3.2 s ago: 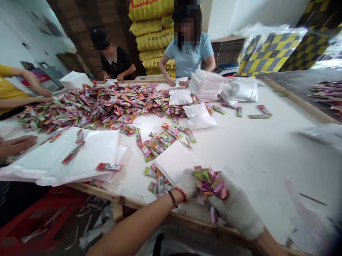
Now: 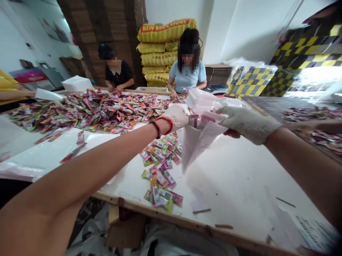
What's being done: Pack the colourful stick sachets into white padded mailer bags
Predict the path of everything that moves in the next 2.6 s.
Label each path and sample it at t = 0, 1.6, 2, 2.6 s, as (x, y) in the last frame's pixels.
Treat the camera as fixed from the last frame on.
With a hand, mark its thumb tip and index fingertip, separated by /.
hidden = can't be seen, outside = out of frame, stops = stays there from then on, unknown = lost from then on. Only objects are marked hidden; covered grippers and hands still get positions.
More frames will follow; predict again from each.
white padded mailer bag: (199, 139) (193, 176) (200, 175) (195, 213)
left hand: (193, 120)/(191, 124) (209, 183)/(212, 170) (193, 192)/(189, 204) (157, 217)/(161, 211)
right hand: (217, 123)/(215, 116) (210, 205)/(209, 213) (196, 207)/(191, 210) (252, 245)/(251, 242)

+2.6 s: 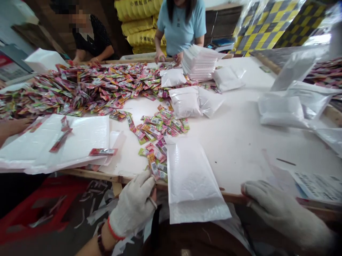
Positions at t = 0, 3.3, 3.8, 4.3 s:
heap of colourful stick sachets: hidden (158, 95) (158, 137) (159, 136)
left hand: (154, 189)/(159, 183) (155, 86)/(156, 91) (153, 158)/(143, 133) (149, 167)/(150, 132)
right hand: (247, 201)/(246, 199) (159, 89)/(160, 88) (175, 124)/(179, 113) unknown

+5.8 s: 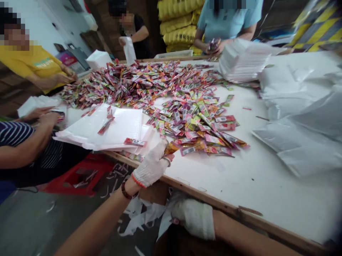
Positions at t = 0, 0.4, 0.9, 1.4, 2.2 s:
bunch of colourful stick sachets: hidden (236, 140) (247, 136) (221, 152) (247, 155)
small handful of colourful stick sachets: (170, 149) (186, 152) (192, 148) (196, 149) (204, 151)
left hand: (173, 155)/(174, 150) (192, 153)/(192, 146) (195, 152)/(199, 147) (235, 141)/(233, 141) (214, 146)/(210, 142)
right hand: (179, 223)/(177, 225) (229, 142)/(228, 145) (243, 143)/(240, 142) (223, 157)/(215, 152) (246, 148)/(243, 151)

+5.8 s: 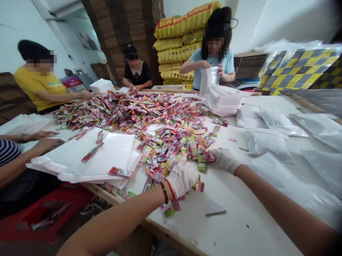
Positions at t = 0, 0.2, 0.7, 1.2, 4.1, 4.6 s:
bunch of colourful stick sachets: (208, 157) (220, 161) (172, 150) (179, 143) (219, 215) (219, 215)
small handful of colourful stick sachets: (198, 184) (199, 197) (153, 151) hidden hidden hidden
white padded mailer bag: (113, 154) (113, 154) (113, 154) (113, 154) (183, 175) (187, 171)
left hand: (195, 177)/(194, 178) (191, 189)/(193, 188) (155, 154)/(149, 148) unknown
right hand: (212, 160)/(210, 159) (217, 163)/(216, 161) (175, 151)/(172, 150) (178, 147)/(174, 146) (221, 222)/(215, 207) unknown

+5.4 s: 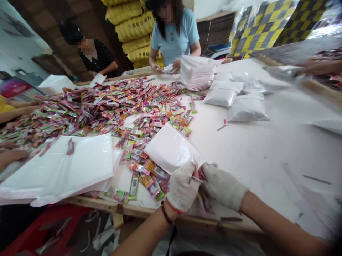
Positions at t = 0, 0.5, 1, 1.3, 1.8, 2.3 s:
bunch of colourful stick sachets: (203, 182) (202, 177) (200, 170) (199, 172) (199, 172) (202, 173)
white padded mailer bag: (172, 151) (166, 152) (159, 154) (158, 152) (159, 153) (157, 155)
left hand: (197, 170)/(200, 172) (194, 167)/(197, 170) (188, 163)/(192, 165) (190, 163)/(191, 166) (189, 162)/(192, 164) (190, 162)/(194, 163)
right hand: (202, 177)/(200, 171) (201, 168)/(200, 171) (209, 166)/(207, 169) (224, 140)/(215, 151) (214, 166)/(218, 170) (200, 162)/(203, 166)

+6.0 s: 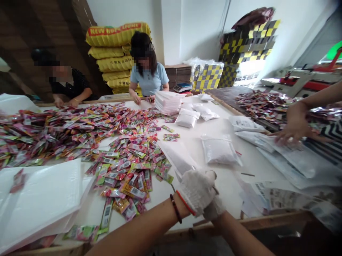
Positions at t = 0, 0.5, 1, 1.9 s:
white padded mailer bag: (179, 161) (176, 166) (180, 179) (180, 175)
left hand: (212, 185)/(212, 183) (199, 180)/(198, 182) (193, 180)/(191, 167) (190, 187)/(192, 173)

